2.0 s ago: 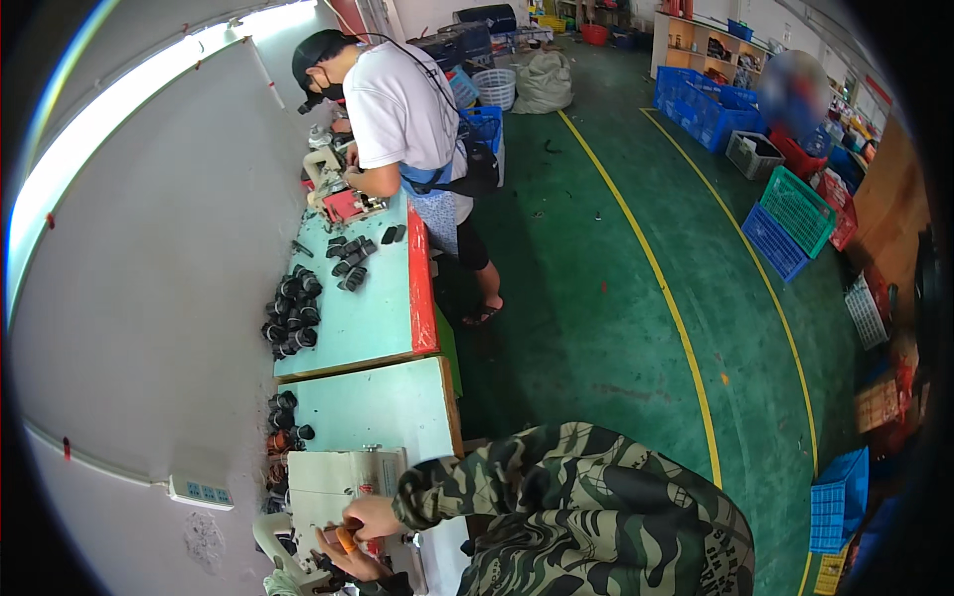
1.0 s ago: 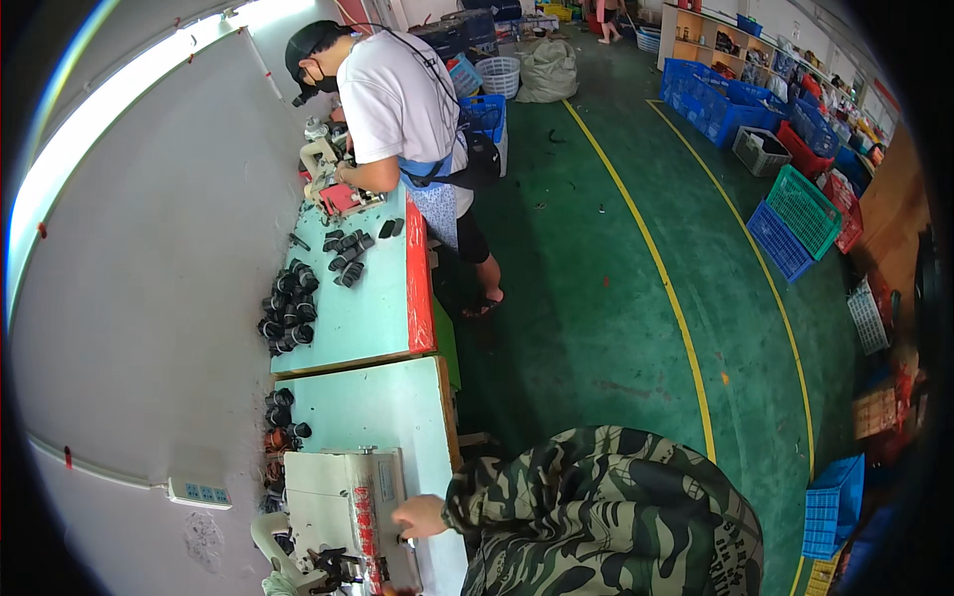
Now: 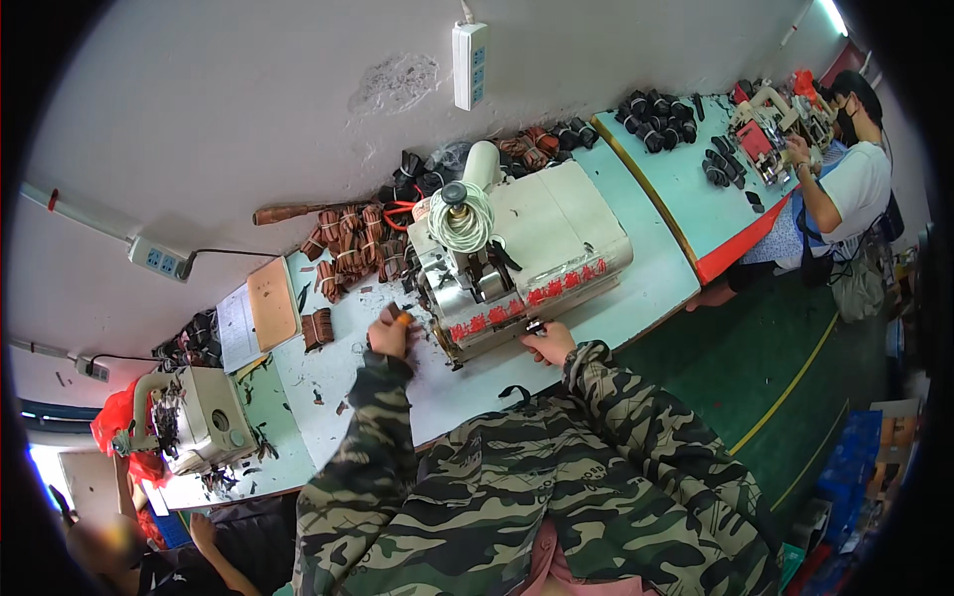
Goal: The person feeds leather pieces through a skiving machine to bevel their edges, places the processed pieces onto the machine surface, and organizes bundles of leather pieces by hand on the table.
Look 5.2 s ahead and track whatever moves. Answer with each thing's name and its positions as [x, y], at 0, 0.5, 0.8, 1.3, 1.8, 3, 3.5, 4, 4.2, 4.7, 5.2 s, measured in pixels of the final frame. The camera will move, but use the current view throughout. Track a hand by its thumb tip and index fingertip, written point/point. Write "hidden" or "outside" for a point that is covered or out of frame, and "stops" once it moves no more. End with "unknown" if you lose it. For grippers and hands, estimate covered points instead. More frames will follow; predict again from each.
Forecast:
bunch of brown leather pieces: hidden hidden hidden hidden hidden hidden hidden [434, 383] [413, 385] [420, 365] [427, 367]
left hand: [406, 314]/[406, 314] [403, 288]/[404, 286] [404, 286]/[406, 287] [404, 281]/[407, 288] [404, 282]/[405, 283] [397, 287]/[393, 286] [403, 333]/[399, 332] [444, 396]/[431, 376] [424, 399]/[411, 378] [419, 379]/[410, 357] [428, 386]/[417, 361]
right hand: [522, 339]/[531, 343] [489, 263]/[482, 235] [494, 272]/[489, 261] [604, 371]/[609, 362] [526, 337]/[535, 335] [509, 338]/[517, 344] [516, 336]/[527, 338] [436, 385]/[437, 372] [417, 387]/[421, 368] [439, 404]/[444, 366] [421, 378]/[420, 356]

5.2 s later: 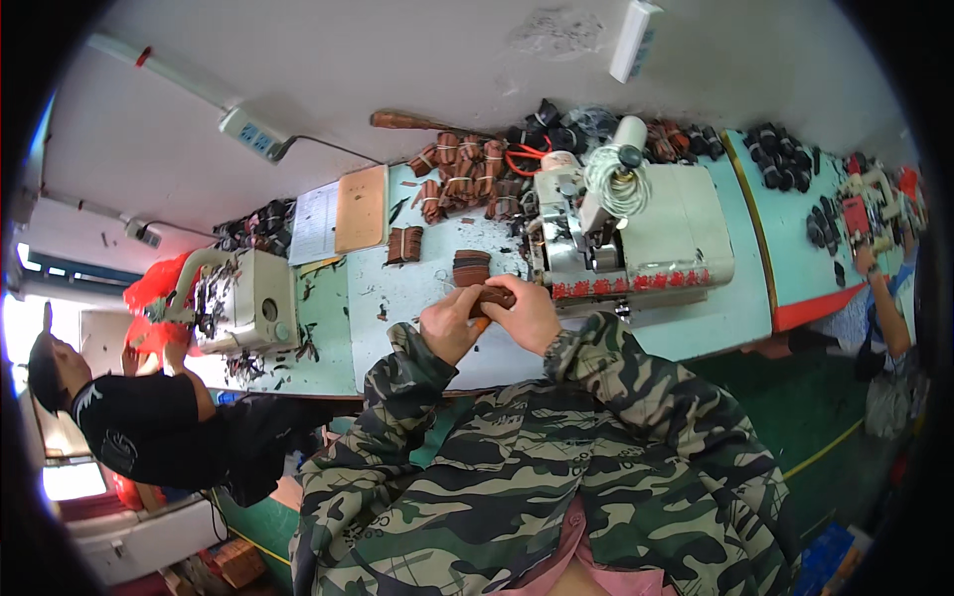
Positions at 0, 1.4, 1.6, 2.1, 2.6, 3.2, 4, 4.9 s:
bunch of brown leather pieces: [493, 298] [512, 338] [545, 317] [574, 308] [594, 290] [613, 330] [595, 294] [599, 291]
left hand: [487, 317]/[486, 289] [495, 342]/[514, 331] [521, 314]/[540, 309] [578, 286]/[577, 303] [606, 264]/[604, 264] [618, 307]/[616, 327] [592, 260]/[599, 270] [588, 260]/[598, 270]
right hand: [484, 307]/[490, 285] [523, 335]/[518, 323] [546, 319]/[544, 307] [598, 304]/[600, 312] [652, 266]/[648, 255] [626, 322]/[618, 325] [646, 277]/[644, 267] [647, 276]/[642, 268]

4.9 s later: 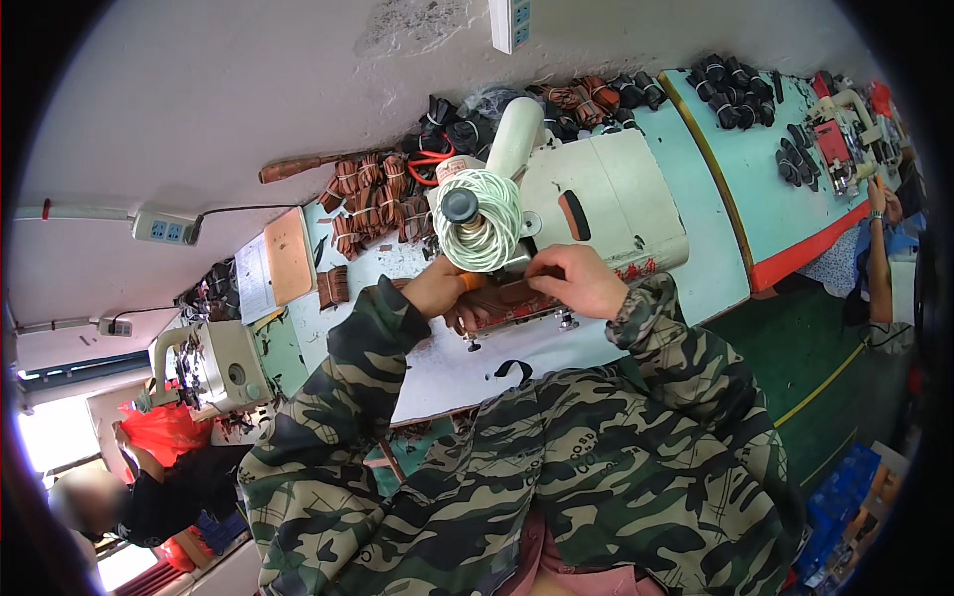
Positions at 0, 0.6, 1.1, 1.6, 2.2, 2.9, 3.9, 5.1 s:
bunch of brown leather pieces: [489, 302] [539, 288] [538, 292] [533, 285] [601, 204] [603, 255] [589, 236] [521, 302]
left hand: [473, 274]/[490, 279] [458, 275]/[467, 283] [462, 285]/[471, 298] [463, 280]/[475, 287] [569, 306]/[570, 277] [577, 261]/[574, 257] [587, 245]/[570, 189] [513, 316]/[502, 299]
right hand: [539, 279]/[535, 270] [554, 275]/[552, 268] [551, 285]/[550, 275] [548, 282]/[547, 271] [610, 226]/[609, 207] [618, 255]/[598, 250] [595, 248]/[604, 231] [514, 311]/[516, 287]

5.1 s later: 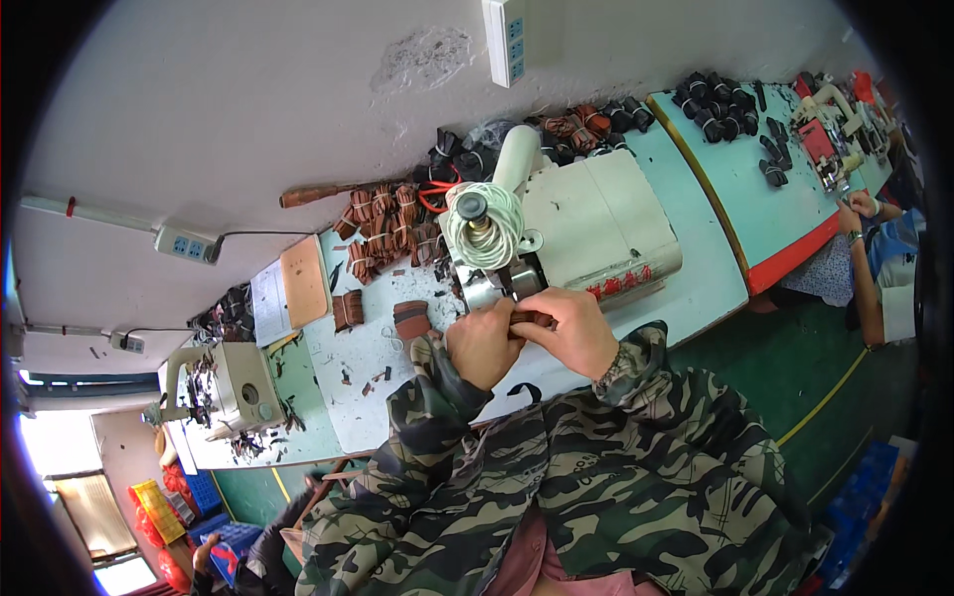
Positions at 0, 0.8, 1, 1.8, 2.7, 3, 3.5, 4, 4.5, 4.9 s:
bunch of brown leather pieces: [531, 317] [492, 330] [477, 320] [504, 348] [494, 311] [490, 315] [500, 318] [500, 312] [505, 312] [515, 307]
left hand: [523, 331]/[512, 315] [474, 313]/[494, 327] [460, 302]/[477, 317] [490, 329]/[508, 344] [472, 291]/[491, 302] [472, 300]/[489, 307] [479, 298]/[495, 313] stops
right hand: [524, 325]/[525, 302] [515, 320]/[521, 322] [528, 299]/[531, 293] [522, 340]/[524, 339] [535, 303]/[533, 295] [542, 305]/[541, 297] [538, 298]/[535, 289] stops

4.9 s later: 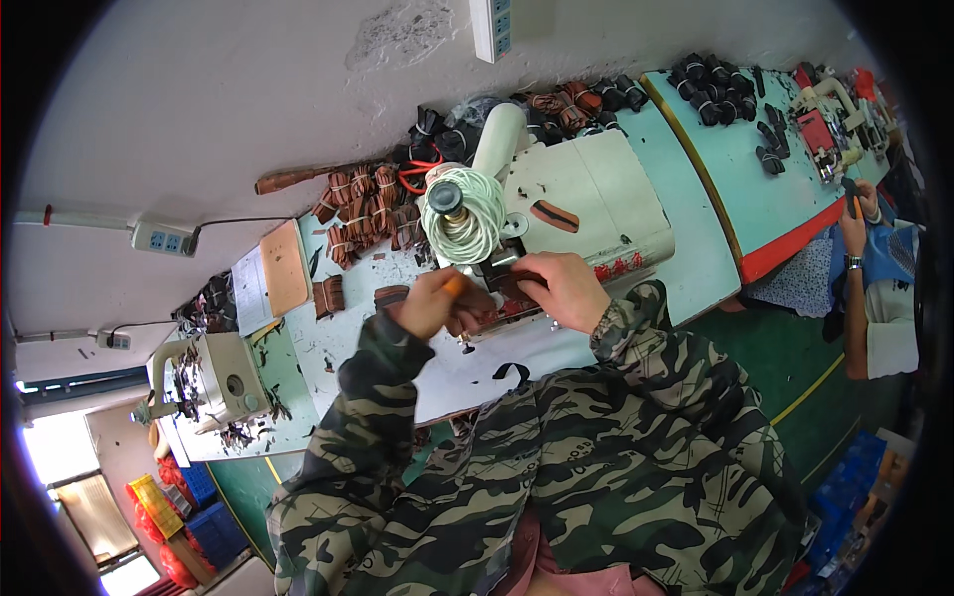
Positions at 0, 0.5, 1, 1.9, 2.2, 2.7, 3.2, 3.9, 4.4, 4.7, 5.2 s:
bunch of brown leather pieces: [499, 291] [508, 290] [548, 226] [552, 224] [570, 207] [593, 211] stops
stack of brown leather pieces: [391, 298] [391, 298] [391, 298] [391, 298] [391, 298] [391, 298] [383, 308] [359, 331] [306, 381] [291, 387] [291, 387]
black leather piece: hidden hidden hidden hidden hidden hidden hidden [402, 298] [402, 298] [405, 300] [399, 356]
left hand: [461, 280]/[476, 290] [469, 279]/[482, 289] [464, 299]/[472, 309] [423, 292]/[431, 294] [409, 338]/[404, 324] [426, 337]/[420, 328] [424, 357]/[419, 348] [411, 354]/[415, 348] [408, 335]/[419, 335] [402, 340]/[408, 336] [394, 338]/[412, 338]
right hand: [526, 283]/[522, 272] [526, 287]/[519, 275] [560, 253]/[559, 236] [564, 259]/[564, 244] [585, 239]/[586, 227] [468, 373]/[464, 355] [418, 314]/[415, 297] [434, 309]/[430, 296] [410, 345]/[417, 341] [427, 304]/[422, 287] [412, 333]/[407, 326]

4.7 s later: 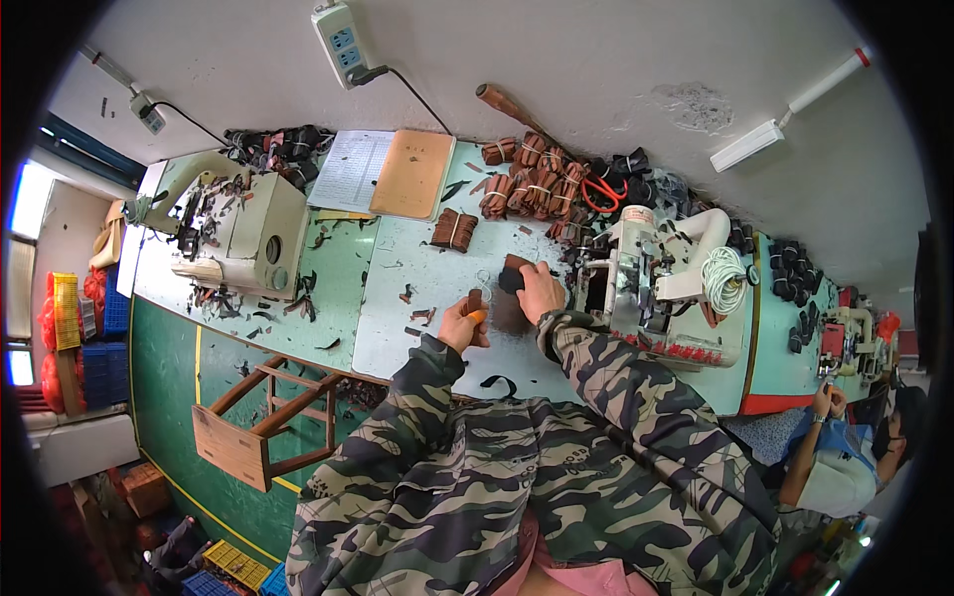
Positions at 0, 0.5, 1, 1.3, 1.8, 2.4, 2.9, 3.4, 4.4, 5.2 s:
stack of brown leather pieces: [507, 311] [507, 311] [507, 311] [507, 311] [507, 311] [487, 308] [501, 306] [501, 306] [481, 327] [479, 300]
black leather piece: [510, 279] [477, 323] [490, 321] [502, 296] [482, 327] [307, 320] [334, 441] hidden hidden hidden
left hand: [479, 309]/[484, 308] [474, 303]/[490, 313] [494, 303]/[502, 306] [497, 303]/[503, 312] [487, 296]/[499, 306] [320, 323]/[307, 307] [350, 442]/[349, 439] [437, 360]/[438, 359] [484, 340]/[451, 305] [478, 326]/[458, 290]
right hand: [519, 291]/[525, 275] [508, 311]/[509, 303] [512, 311]/[509, 303] [510, 310]/[508, 303] [504, 317]/[499, 312] [510, 293]/[522, 287] [416, 437]/[413, 432] [484, 329]/[485, 309] [498, 334]/[496, 312] [491, 319]/[495, 296]

